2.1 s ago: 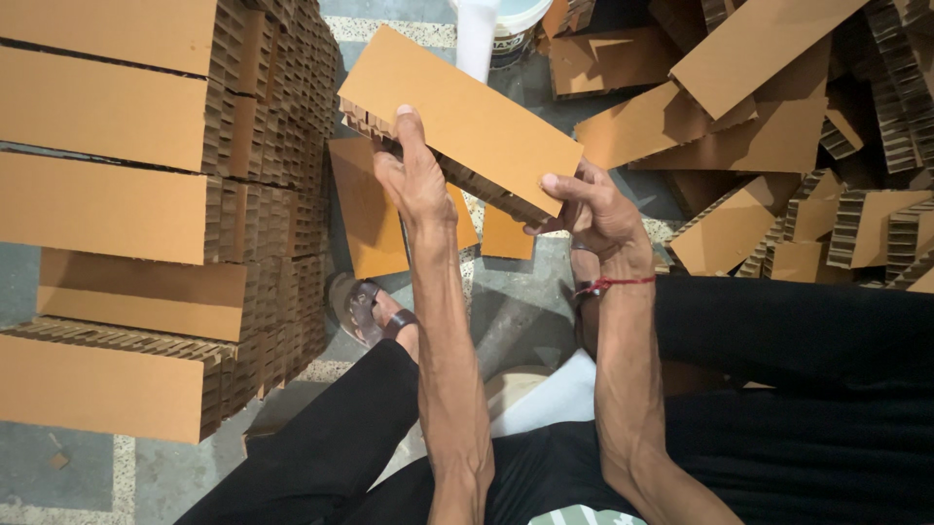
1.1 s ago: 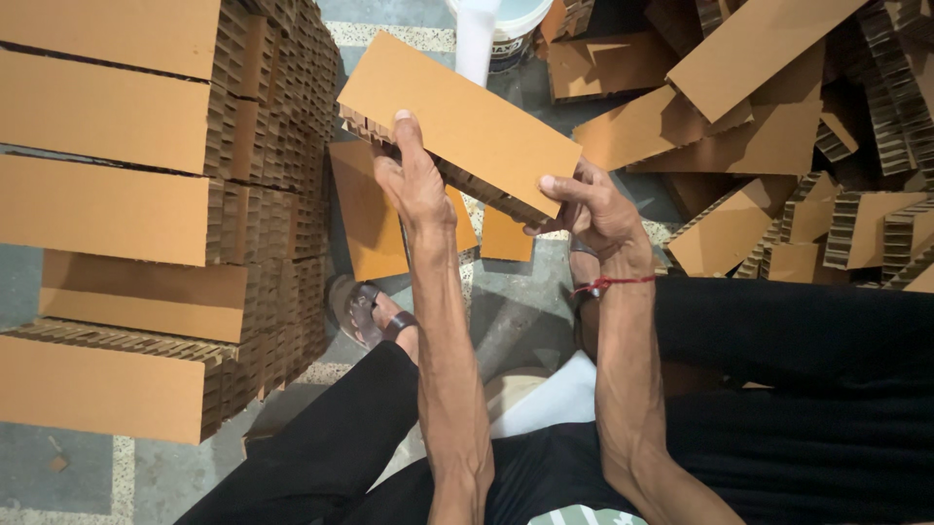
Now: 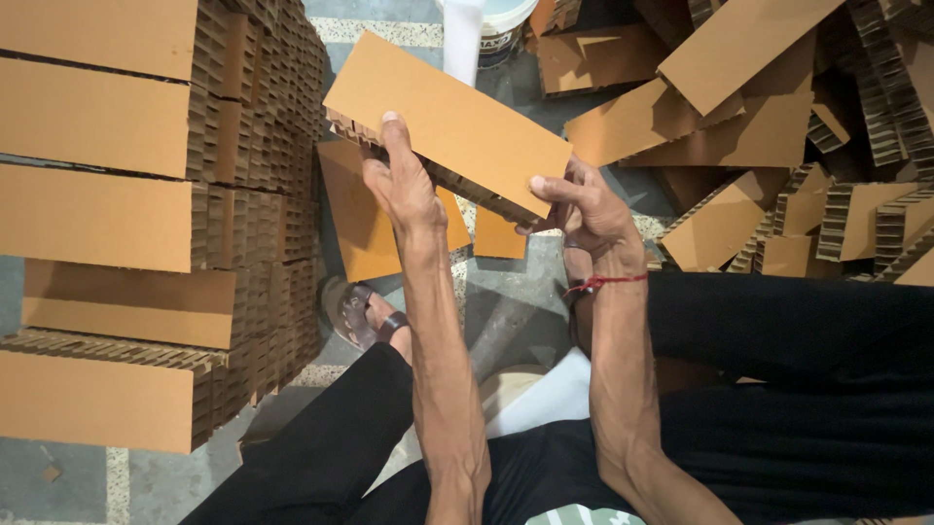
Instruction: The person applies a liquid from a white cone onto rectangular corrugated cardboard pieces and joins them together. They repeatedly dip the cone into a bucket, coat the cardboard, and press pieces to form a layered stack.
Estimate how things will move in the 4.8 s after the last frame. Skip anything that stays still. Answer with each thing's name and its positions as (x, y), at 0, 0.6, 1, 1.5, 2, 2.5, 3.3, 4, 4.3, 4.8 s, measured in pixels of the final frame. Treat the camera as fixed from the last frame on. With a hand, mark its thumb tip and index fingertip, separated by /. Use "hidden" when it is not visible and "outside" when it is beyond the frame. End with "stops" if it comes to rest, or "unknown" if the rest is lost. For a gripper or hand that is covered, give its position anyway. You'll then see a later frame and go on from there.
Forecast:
layered honeycomb cardboard block: (447, 133) (448, 135) (448, 132) (456, 95) (145, 238) (65, 326) (110, 304) (116, 302) (119, 300) (123, 296)
left hand: (390, 119)/(402, 108) (393, 119)/(407, 111) (391, 117)/(403, 110) (387, 57)/(349, 57) outside unknown
right hand: (534, 179)/(521, 148) (534, 183)/(524, 152) (540, 184)/(526, 156) (559, 168)/(528, 144) (340, 272)/(331, 225) (186, 340)/(205, 291) (188, 328)/(206, 297) (178, 331)/(203, 301) (181, 328)/(207, 302) (217, 313)/(251, 262)

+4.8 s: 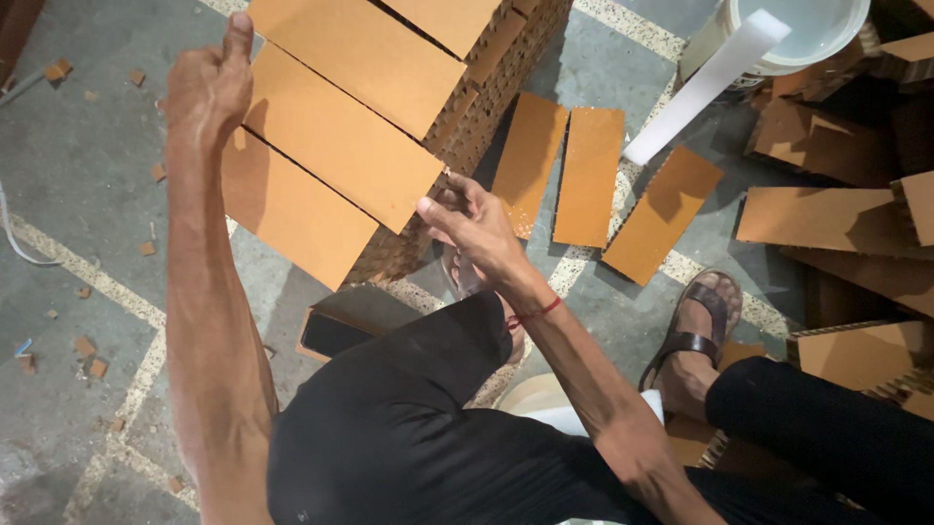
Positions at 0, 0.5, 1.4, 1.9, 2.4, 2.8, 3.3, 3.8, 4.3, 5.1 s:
layered honeycomb cardboard block: (340, 137) (337, 137) (325, 140) (327, 141) (328, 141) (326, 138) (320, 141) (328, 154) stops
left hand: (241, 16)/(237, 90) (241, 23)/(233, 92) (247, 4)/(222, 21) outside/(243, 39) outside/(249, 63) outside/(249, 58) outside/(229, 60) (228, 5)/outside (556, 237)/(543, 234) (546, 247)/(547, 253)
right hand: (416, 199)/(442, 169) (416, 207)/(442, 169) (409, 210)/(438, 172) (408, 210)/(436, 169) (409, 209)/(439, 171) (404, 207)/(442, 163) (396, 208)/(438, 165) (488, 222)/(511, 187) (670, 229)/(691, 212) (740, 244)/(778, 258)

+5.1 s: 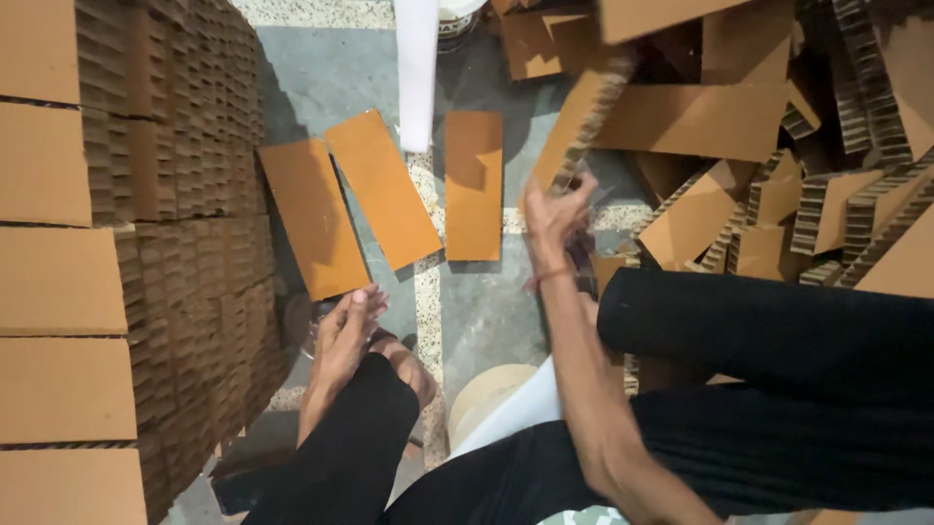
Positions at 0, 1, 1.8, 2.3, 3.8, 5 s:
tan honeycomb cardboard piece: (581, 124) (479, 181) (539, 130) (556, 139) (542, 110) (538, 134)
glue-coated orange cardboard piece: (473, 185) hidden (484, 116) (484, 114) (467, 88) (470, 101)
left hand: (357, 295)/(375, 289) (437, 118)/(398, 103) (509, 175)/(471, 110) (518, 171)/(479, 113) (525, 175)/(481, 108) (552, 189)/(466, 137)
right hand: (538, 176)/(577, 169) (431, 231)/(492, 172) (537, 209)/(534, 138) (549, 228)/(550, 142) (533, 235)/(549, 133) (488, 259)/(532, 151)

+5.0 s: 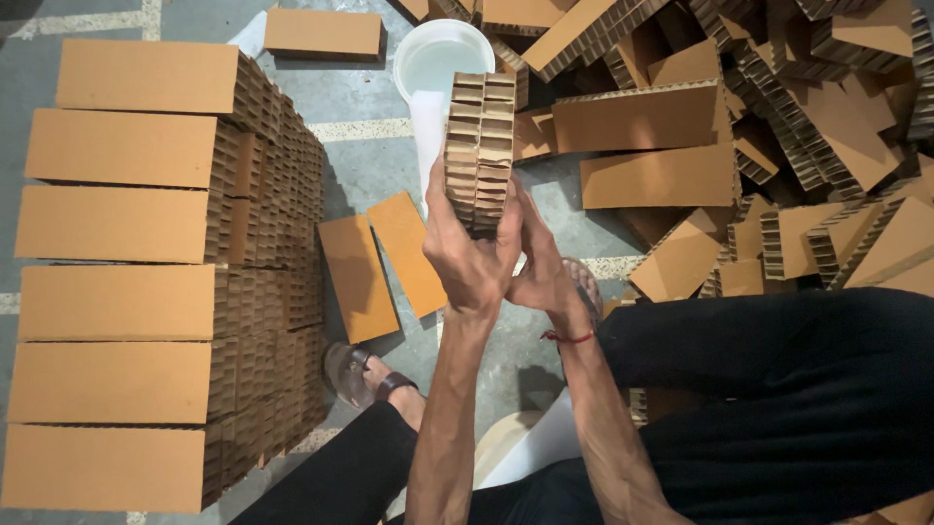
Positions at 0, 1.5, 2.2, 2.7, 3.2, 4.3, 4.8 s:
tan honeycomb cardboard piece: (496, 150) (419, 180) (424, 180) (427, 179) (449, 155) (434, 147) (431, 156)
glue-coated orange cardboard piece: (463, 150) (412, 218) (417, 218) (422, 218) (424, 177) (410, 182) (409, 187)
left hand: (508, 186)/(442, 150) (364, 163)/(376, 153) (371, 163)/(384, 154) (377, 164)/(384, 155) (448, 189)/(412, 142) (473, 180)/(445, 159) (457, 180)/(438, 162)
right hand: (479, 262)/(504, 174) (506, 208)/(481, 200) (501, 209)/(474, 202) (514, 216)/(488, 203) (532, 204)/(487, 197) (527, 206)/(493, 185) (519, 209)/(489, 188)

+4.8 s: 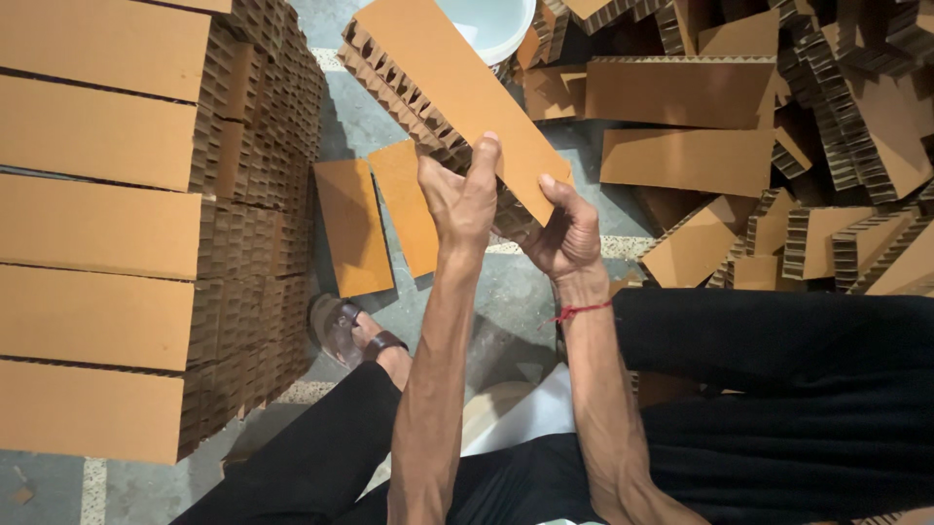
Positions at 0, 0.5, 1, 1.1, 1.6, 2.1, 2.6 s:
tan honeycomb cardboard piece: (461, 105) (456, 106) (434, 97) (435, 95) (435, 98) (436, 101) (382, 88)
glue-coated orange cardboard piece: (432, 137) (428, 138) (406, 131) (406, 129) (407, 132) (407, 137) (359, 137)
left hand: (489, 136)/(469, 113) (481, 135)/(466, 119) (470, 132)/(443, 107) (471, 133)/(446, 109) (471, 134)/(442, 110) (469, 135)/(445, 113) (409, 126)/(378, 98)
right hand: (549, 178)/(516, 150) (549, 177)/(514, 154) (493, 229)/(555, 118) (494, 226)/(557, 116) (494, 225)/(555, 121) (539, 193)/(514, 155) (495, 166)/(470, 147)

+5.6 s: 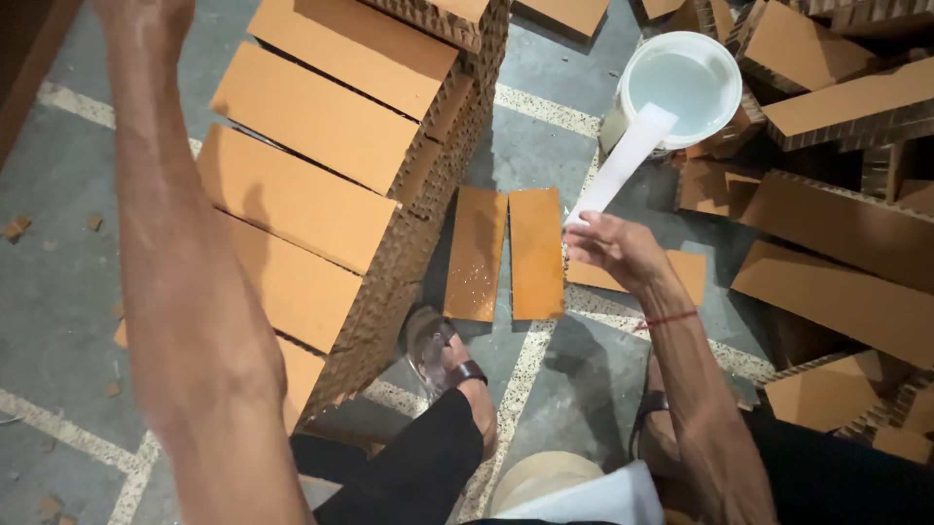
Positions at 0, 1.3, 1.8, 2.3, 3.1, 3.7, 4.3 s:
tan honeycomb cardboard piece: (642, 273) (642, 273) (642, 273) (642, 273) (647, 279) (537, 243) (544, 244)
glue-coated orange cardboard piece: (536, 254) (536, 254) (536, 254) (536, 254) (536, 254) (536, 254) (518, 246)
left hand: outside outside/(218, 5) outside (648, 234)/(617, 125) (472, 271)/(484, 265) (457, 269)/(468, 261) (463, 265)/(465, 257)
right hand: (592, 219)/(582, 219) (589, 238)/(574, 237) (584, 244)/(574, 246) (581, 276)/(590, 284) (644, 279)/(684, 237) (505, 279)/(556, 217) (516, 270)/(557, 216)

